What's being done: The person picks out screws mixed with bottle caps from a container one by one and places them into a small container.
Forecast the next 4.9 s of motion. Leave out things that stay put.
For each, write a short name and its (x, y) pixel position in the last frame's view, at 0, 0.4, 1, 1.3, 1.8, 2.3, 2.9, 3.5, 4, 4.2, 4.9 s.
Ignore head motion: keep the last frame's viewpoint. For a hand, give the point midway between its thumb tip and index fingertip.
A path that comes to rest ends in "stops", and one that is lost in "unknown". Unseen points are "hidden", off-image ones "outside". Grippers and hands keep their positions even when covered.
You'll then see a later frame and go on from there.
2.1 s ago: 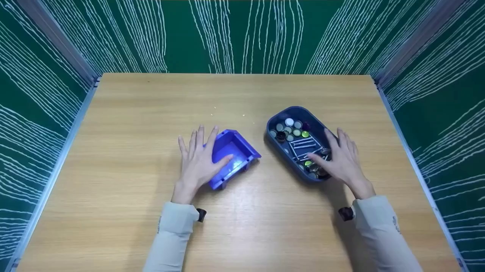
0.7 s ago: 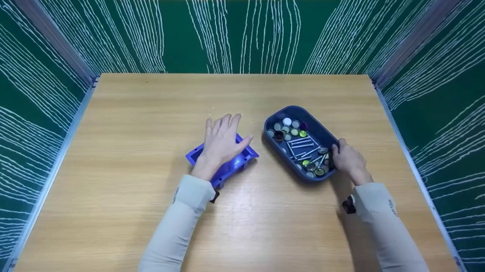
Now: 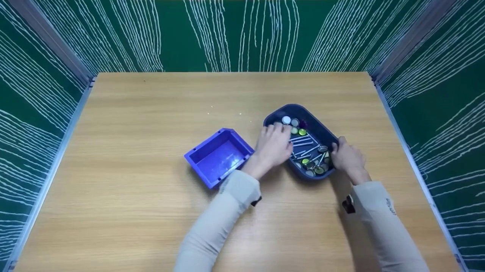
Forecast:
long silver screw: hidden hidden hidden hidden hidden hidden (290, 139) (276, 130) (247, 128) (240, 130) (229, 146)
left hand: (300, 134) (309, 145) (306, 155) (306, 157) (309, 153) (306, 146) (295, 137) (283, 135) (260, 135) (250, 135) (233, 147)

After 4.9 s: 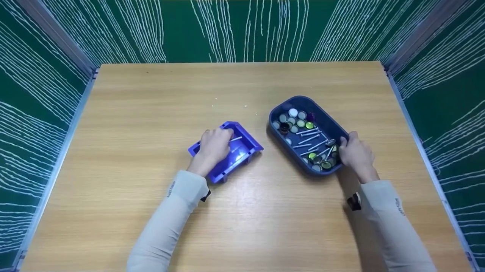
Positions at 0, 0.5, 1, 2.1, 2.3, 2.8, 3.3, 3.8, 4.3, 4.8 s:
long silver screw: (233, 140) (233, 146) (225, 155) stops
left hand: (238, 140) (236, 144) (240, 139) (309, 131) (318, 139) (323, 149) (323, 156) stops

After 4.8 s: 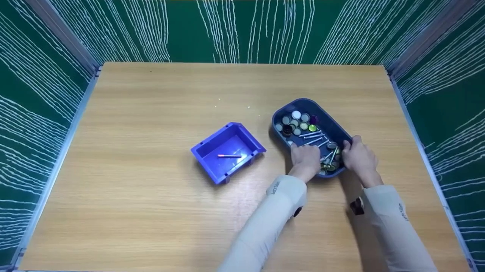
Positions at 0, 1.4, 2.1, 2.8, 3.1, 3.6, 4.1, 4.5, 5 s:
long silver screw: hidden (323, 147) (312, 133) (283, 116) (264, 121) (244, 129) (233, 142) hidden hidden
left hand: (324, 159) (327, 150) (317, 136) (290, 123) (273, 126) (252, 134) (238, 143) (240, 139) (251, 133)

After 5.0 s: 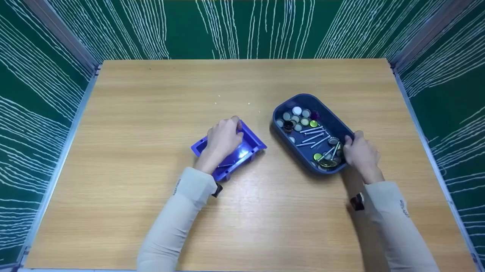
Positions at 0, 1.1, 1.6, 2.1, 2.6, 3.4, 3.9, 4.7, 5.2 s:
left hand: (251, 129) (306, 120) (314, 135) (320, 143) (319, 149) (321, 154) (322, 151) stops

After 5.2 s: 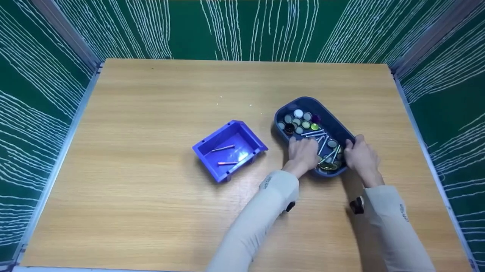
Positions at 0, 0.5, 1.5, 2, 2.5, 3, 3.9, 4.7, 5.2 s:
long silver screw: hidden (319, 137) (302, 116) (276, 113) (251, 121) (240, 137) hidden (246, 144) (246, 144)
left hand: (325, 153) (328, 143) (312, 121) (287, 117) (260, 126) (247, 142) (256, 130) (296, 116) (325, 135)

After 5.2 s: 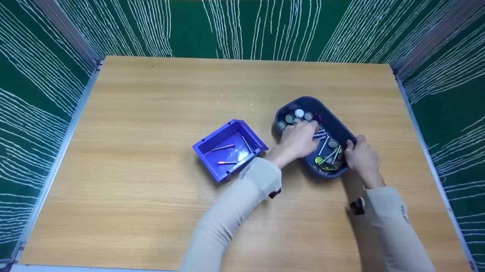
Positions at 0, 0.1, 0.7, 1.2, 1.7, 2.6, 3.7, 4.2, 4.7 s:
long silver screw: (327, 158) (327, 158) (327, 158) (330, 154) (326, 152) (328, 158) (331, 157) (330, 152) (327, 138)
left hand: (326, 135) (329, 139) (342, 158) (336, 164) (336, 161) (329, 163) (332, 161) (332, 155) (333, 142)

